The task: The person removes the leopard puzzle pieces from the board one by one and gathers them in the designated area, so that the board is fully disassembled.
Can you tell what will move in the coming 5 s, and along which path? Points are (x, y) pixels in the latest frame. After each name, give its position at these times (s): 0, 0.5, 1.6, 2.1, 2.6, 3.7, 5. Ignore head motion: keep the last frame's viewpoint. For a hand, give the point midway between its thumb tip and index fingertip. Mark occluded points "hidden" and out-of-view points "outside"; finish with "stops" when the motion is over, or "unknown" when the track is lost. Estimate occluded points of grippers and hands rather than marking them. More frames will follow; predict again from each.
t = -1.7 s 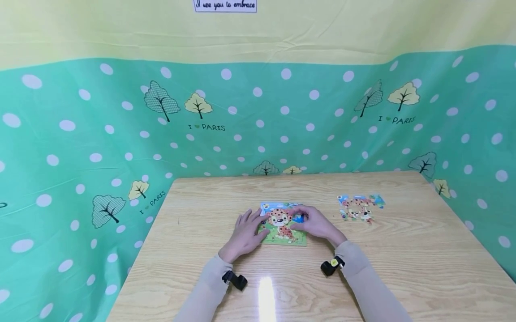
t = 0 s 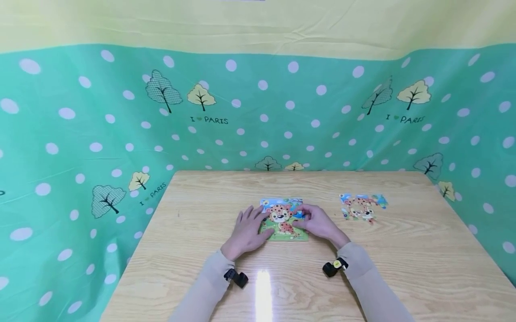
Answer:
blue and green puzzle piece: (297, 216) (298, 216) (298, 216) (317, 210) (325, 207) (359, 209) (385, 214)
right hand: (290, 221) (291, 220) (298, 210) (320, 210) (331, 210) (365, 206) (396, 215)

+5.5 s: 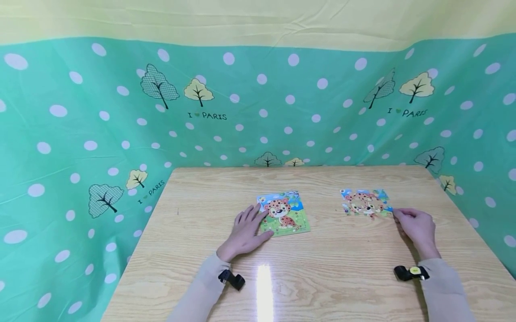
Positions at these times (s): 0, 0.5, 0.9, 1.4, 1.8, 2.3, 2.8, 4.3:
right hand: (398, 212) (391, 207) (369, 204) (348, 205) (333, 207) (314, 212) (299, 217) (269, 229)

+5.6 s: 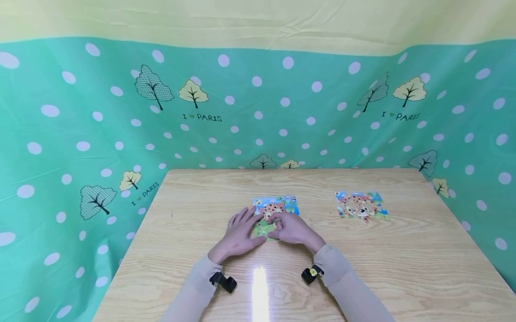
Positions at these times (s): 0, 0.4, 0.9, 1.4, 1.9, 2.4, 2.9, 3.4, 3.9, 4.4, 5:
green grass corner puzzle piece: (261, 231) (261, 231) (261, 231) (263, 231) (264, 228) (264, 226) (264, 226) (266, 223) (273, 217) (285, 220) (295, 221)
right hand: (264, 232) (266, 231) (265, 231) (265, 231) (265, 232) (265, 226) (267, 226) (268, 223) (277, 215) (288, 217) (300, 217)

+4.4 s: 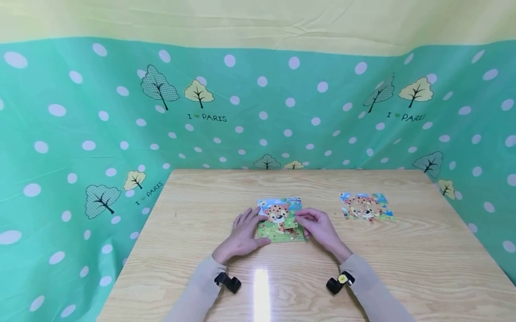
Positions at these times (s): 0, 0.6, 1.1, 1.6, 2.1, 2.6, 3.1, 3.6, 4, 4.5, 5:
green grass corner puzzle piece: (289, 221) (300, 222) (317, 223) (337, 225) (352, 226) stops
right hand: (293, 217) (304, 218) (320, 218) (341, 221) (359, 222) (360, 225) (357, 226) (355, 226) (343, 219) (319, 221) (307, 224)

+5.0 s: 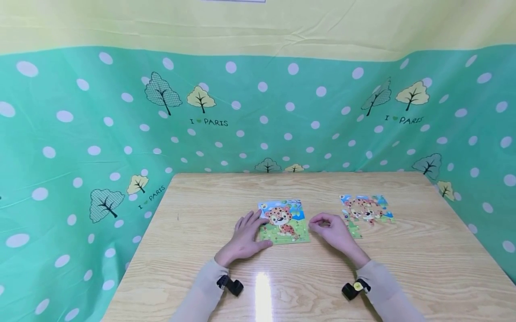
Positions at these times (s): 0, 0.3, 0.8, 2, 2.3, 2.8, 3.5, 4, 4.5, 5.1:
leopard body puzzle piece: (285, 234) (285, 234) (285, 234) (285, 234) (285, 234) (285, 233) (287, 231) (287, 229) (294, 230) (311, 231)
right hand: (308, 226) (302, 227) (284, 230) (277, 237) (277, 237) (280, 236) (285, 234) (286, 231) (296, 229) (313, 228)

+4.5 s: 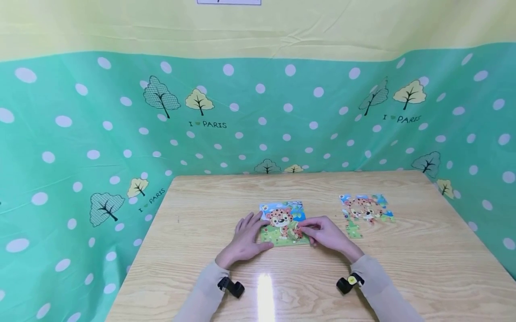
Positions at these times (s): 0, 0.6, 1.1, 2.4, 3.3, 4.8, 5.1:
leopard body puzzle piece: (294, 231) (312, 231) (323, 228) (352, 228) (375, 231) stops
right hand: (297, 230) (314, 228) (325, 225) (355, 219) (377, 223) (377, 229) (376, 228)

